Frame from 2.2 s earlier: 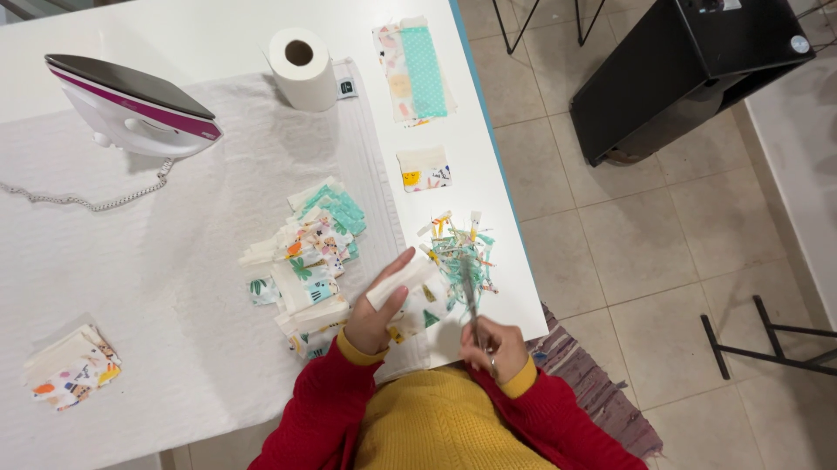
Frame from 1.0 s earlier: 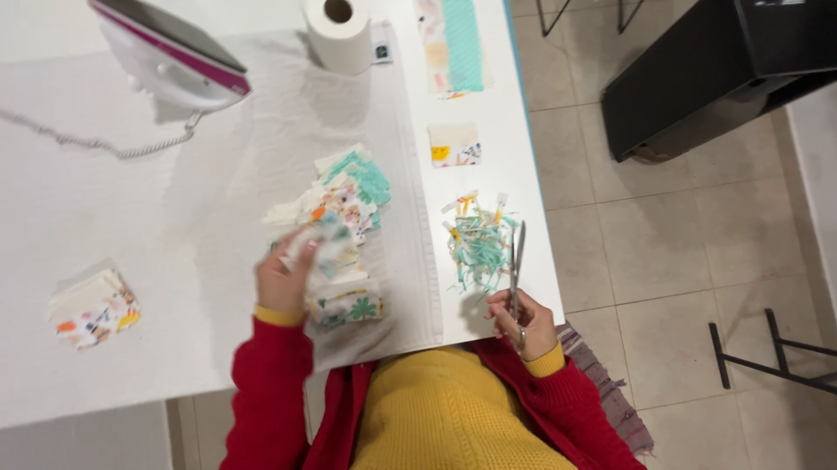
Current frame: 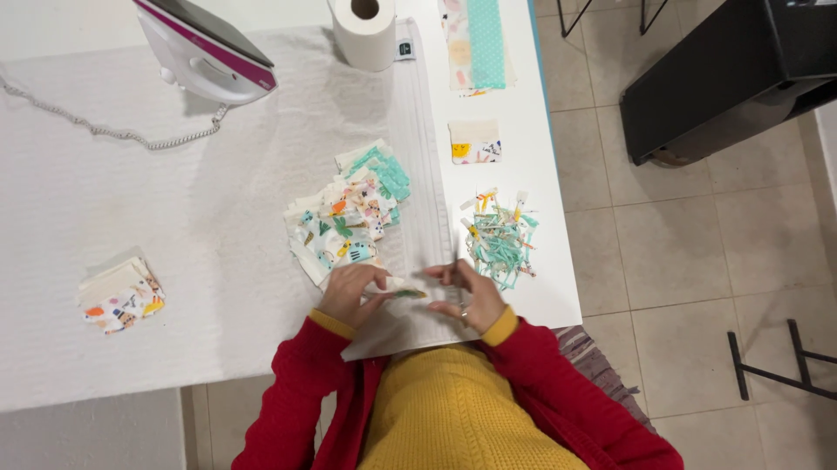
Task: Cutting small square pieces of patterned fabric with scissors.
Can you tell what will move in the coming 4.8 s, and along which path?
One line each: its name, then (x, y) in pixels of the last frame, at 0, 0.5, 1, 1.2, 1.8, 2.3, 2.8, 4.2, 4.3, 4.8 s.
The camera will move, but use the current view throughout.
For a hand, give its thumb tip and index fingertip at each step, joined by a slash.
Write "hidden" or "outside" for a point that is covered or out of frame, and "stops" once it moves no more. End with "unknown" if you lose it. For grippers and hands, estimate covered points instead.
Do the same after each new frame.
metal scissors: (460, 277) (492, 254) (487, 321) (485, 320) (485, 319) (488, 315) (490, 303) (501, 246) (491, 244) (476, 313)
fabric square with green palm and bee print: (407, 292) (421, 300) (430, 271) (442, 267) (439, 267) (440, 265) (452, 277) (453, 285) (447, 285) (426, 244)
left hand: (388, 295)/(378, 286) (404, 297)/(420, 259) (414, 257)/(425, 225) (424, 256)/(431, 220) (423, 256)/(426, 217) (426, 252)/(428, 213) (440, 265)/(442, 222) (435, 293)/(448, 287) (439, 292)/(450, 289) (423, 260)/(429, 237)
right hand: (431, 302)/(439, 279) (451, 287)/(473, 280) (479, 371)/(480, 343) (471, 367)/(478, 340) (468, 363)/(482, 343) (471, 354)/(490, 346) (470, 344)/(486, 332) (485, 272)/(490, 263) (478, 273)/(483, 261) (459, 355)/(468, 334)

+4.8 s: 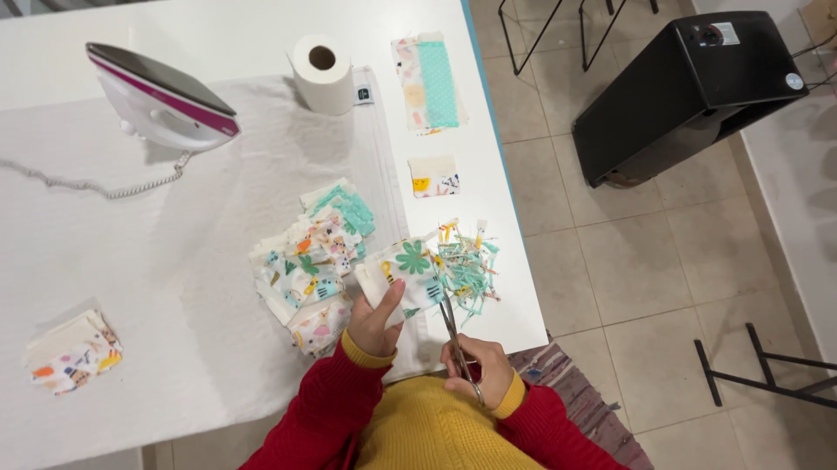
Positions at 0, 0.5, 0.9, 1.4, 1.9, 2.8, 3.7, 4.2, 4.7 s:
metal scissors: (455, 342) (456, 332) (462, 332) (459, 327) (462, 325) (466, 312) (502, 293) (502, 301) (468, 312)
fabric square with green palm and bee print: (402, 277) (403, 275) (410, 275) (418, 285) (425, 290) (438, 296) (320, 288) stops
fabric square with pink and orange print: (73, 354) (73, 354) (73, 354) (73, 354) (73, 354) (73, 354) (73, 354) (103, 326) hidden
left hand: (400, 292)/(405, 270) (398, 287)/(409, 274) (411, 305)/(414, 281) (410, 295)/(422, 282) (416, 298)/(427, 288) (431, 301)/(442, 296) (163, 308)/(138, 294) (114, 314)/(106, 310) unknown
right hand: (440, 386)/(449, 363) (439, 373)/(456, 357) (446, 371)/(464, 364) (442, 368)/(457, 355) (444, 364)/(454, 353) (445, 347)/(459, 345) (530, 294)/(484, 309) (515, 298)/(481, 312) (436, 335)/(439, 317)

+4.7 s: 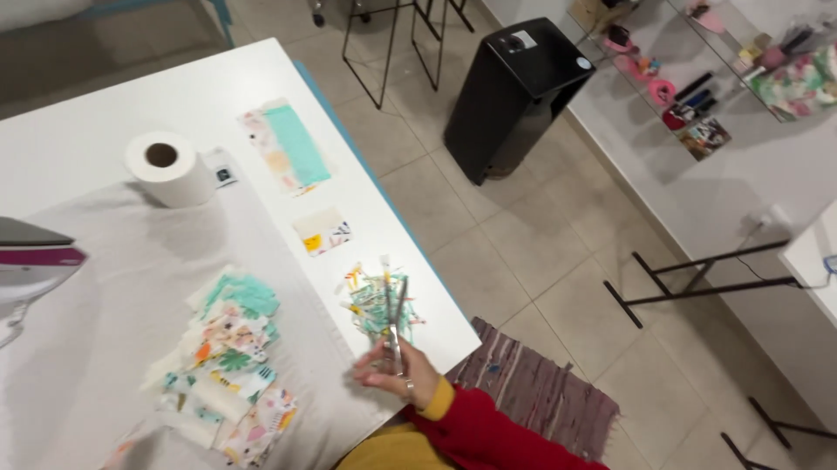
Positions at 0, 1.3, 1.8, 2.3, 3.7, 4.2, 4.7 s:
metal scissors: (395, 339) (419, 390) (411, 378) (414, 377) (409, 367) (407, 337) (397, 312)
fabric square with pink and orange print: hidden (339, 366) (339, 361) (342, 359) (366, 367) (357, 355) (365, 370)
right hand: (372, 375)/(371, 356) (422, 442)/(411, 402) (416, 429)/(425, 405) (419, 428)/(431, 407) (405, 405)/(418, 393) (398, 372)/(399, 365) (396, 344)/(398, 339)

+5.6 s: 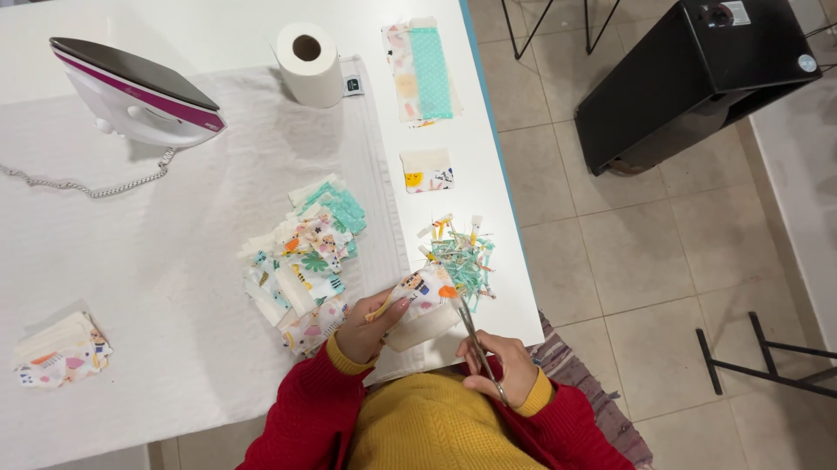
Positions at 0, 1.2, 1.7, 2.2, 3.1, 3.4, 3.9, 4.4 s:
metal scissors: (475, 342) (470, 329) (472, 321) (496, 313) (503, 289) (507, 288) (439, 266) (467, 265)
fabric square with pink and orange print: (417, 307) (420, 311) (428, 319) (395, 287) (319, 279) stops
fabric square with pink and orange print: (63, 352) (63, 352) (63, 352) (63, 352) (31, 355) (32, 356) (233, 349) (358, 334)
left hand: (404, 302)/(424, 296) (409, 305)/(431, 291) (420, 309)/(440, 308) (394, 287)/(395, 272) (132, 329)/(111, 333) (119, 328)/(109, 331) (291, 304)/(295, 282) (384, 318)/(384, 296)
right hand: (458, 385)/(465, 357) (460, 377)/(475, 367) (456, 365)/(471, 351) (482, 336)/(485, 341) (490, 306)/(493, 316) (493, 303)/(496, 312) (416, 306)/(419, 286) (437, 309)/(448, 297)

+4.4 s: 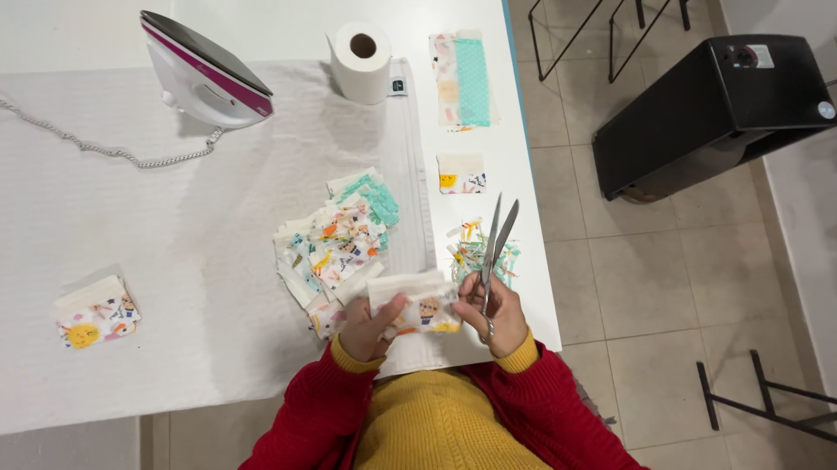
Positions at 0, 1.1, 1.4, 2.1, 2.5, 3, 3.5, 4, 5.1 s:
metal scissors: (487, 270) (469, 330) (473, 329) (477, 332) (481, 338) (484, 337) (503, 296) (426, 321) (462, 327)
fabric square with pink and orange print: (415, 304) (414, 286) (418, 285) (448, 299) (466, 303) (486, 304) (472, 300) (408, 323) (430, 279)
left hand: (399, 315)/(401, 294) (404, 305)/(407, 282) (403, 308)/(403, 281) (404, 303)/(413, 282) (422, 305)/(434, 293) (428, 304)/(443, 308) (426, 300)/(442, 288) (392, 283)/(436, 293) (403, 281)/(413, 262)
right hand: (454, 310)/(465, 300) (453, 377)/(467, 360) (457, 371)/(477, 367) (459, 377)/(471, 362) (461, 375)/(470, 356) (462, 371)/(478, 367) (480, 318)/(479, 310) (441, 326)/(439, 308) (441, 367)/(453, 351)

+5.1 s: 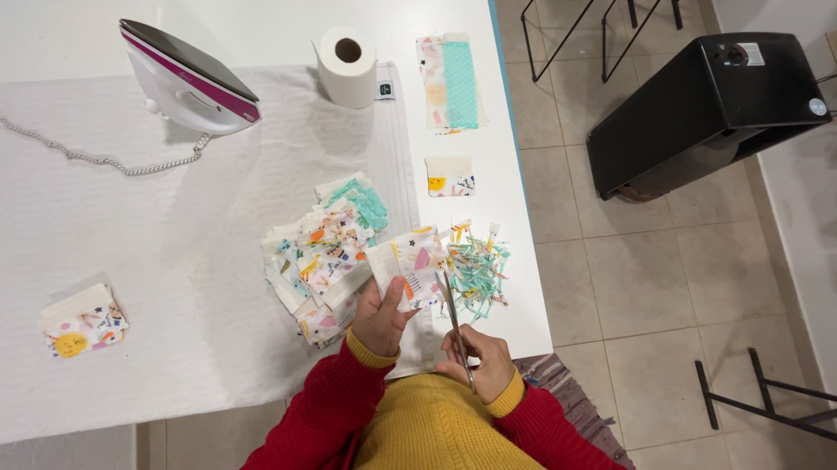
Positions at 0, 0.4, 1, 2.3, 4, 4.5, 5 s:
metal scissors: (455, 326) (460, 327) (462, 318) (476, 314) (443, 333) (434, 331) (436, 335)
fabric square with pink and orange print: (408, 269) (409, 270) (421, 278) (434, 294) (340, 285) stops
left hand: (395, 281)/(405, 262) (396, 278)/(407, 260) (405, 286)/(419, 273) (419, 298)/(431, 282) unknown
right hand: (435, 367)/(447, 351) (441, 365)/(457, 362) (440, 356)/(454, 348) (455, 342)/(465, 348) (437, 340)/(425, 356) (425, 341)/(418, 357) (428, 353)/(423, 356)

